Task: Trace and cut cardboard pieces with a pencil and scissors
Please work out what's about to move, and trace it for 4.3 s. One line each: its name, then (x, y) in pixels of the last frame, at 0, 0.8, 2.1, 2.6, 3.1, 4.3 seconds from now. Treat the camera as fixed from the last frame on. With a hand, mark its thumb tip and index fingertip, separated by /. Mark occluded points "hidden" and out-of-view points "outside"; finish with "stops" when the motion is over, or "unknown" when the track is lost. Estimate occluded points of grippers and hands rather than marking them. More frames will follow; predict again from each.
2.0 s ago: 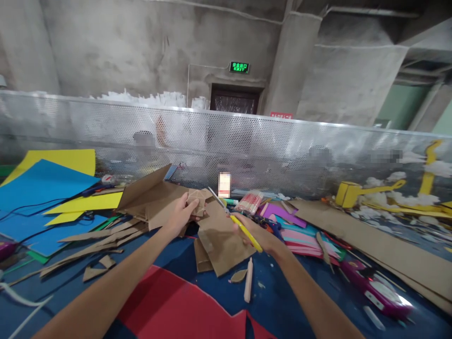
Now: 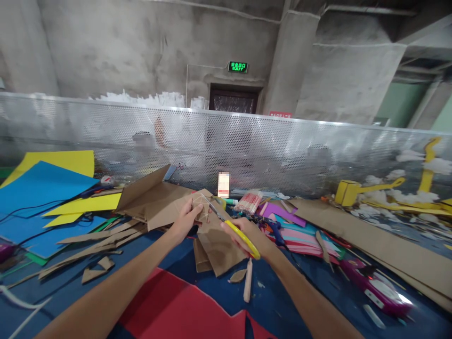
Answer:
yellow and red handled scissors: (232, 228) (235, 217) (238, 227) (238, 227) hidden (236, 227)
right hand: (221, 224)/(229, 238) (226, 218)/(226, 214) (228, 227)/(232, 234) (227, 225)/(232, 235) unknown

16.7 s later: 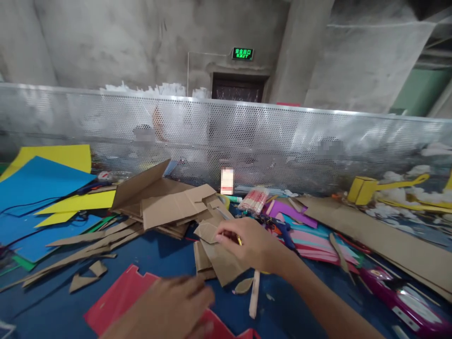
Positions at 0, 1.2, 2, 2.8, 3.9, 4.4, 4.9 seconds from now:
yellow and red handled scissors: hidden (244, 239) (242, 229) (240, 235) (241, 235) (238, 236) (235, 238)
small rounded cardboard piece: (207, 231) (201, 224) (196, 216) (199, 222) (199, 222) (197, 222) (195, 221)
left hand: (199, 337)/(216, 316) (203, 223)/(202, 211) (199, 211)/(197, 206) (203, 216)/(203, 213) (205, 218)/(204, 215) (202, 217)/(202, 217) (201, 219)/(200, 217)
right hand: (219, 240)/(219, 246) (254, 251)/(248, 237) (237, 240)/(233, 227) (235, 244)/(228, 239) (232, 241)/(240, 250) (229, 241)/(245, 253) (223, 240)/(239, 253)

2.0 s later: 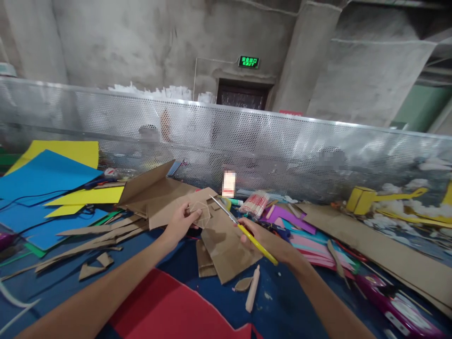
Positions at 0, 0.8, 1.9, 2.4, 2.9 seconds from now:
yellow and red handled scissors: (244, 230) (242, 235) (242, 235) (240, 236) (237, 237)
left hand: (203, 211)/(200, 206) (207, 215)/(206, 212) (209, 217)/(207, 215) (206, 216)/(205, 216) (205, 218)/(204, 217)
right hand: (238, 240)/(235, 227) (237, 243)/(230, 239) (234, 240)/(241, 250) (231, 240)/(245, 253) (226, 239)/(240, 252)

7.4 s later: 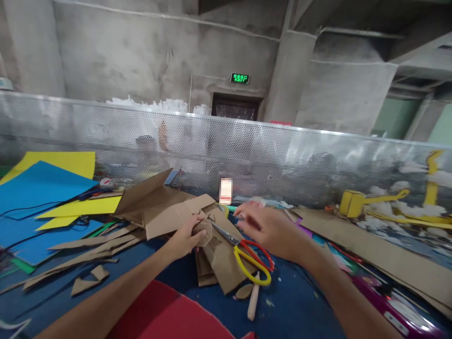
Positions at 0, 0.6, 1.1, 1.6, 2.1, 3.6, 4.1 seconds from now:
yellow and red handled scissors: (242, 249) (244, 247) (245, 237) (242, 242) stops
left hand: (207, 231)/(207, 222) (205, 231)/(205, 225) (202, 222)/(202, 216) (208, 223)/(206, 223) stops
right hand: (243, 234)/(238, 224) (253, 257)/(244, 244) (244, 249)/(240, 238) (241, 253)/(234, 245) (243, 253)/(235, 246) (236, 249)/(237, 256) (235, 247)/(238, 256)

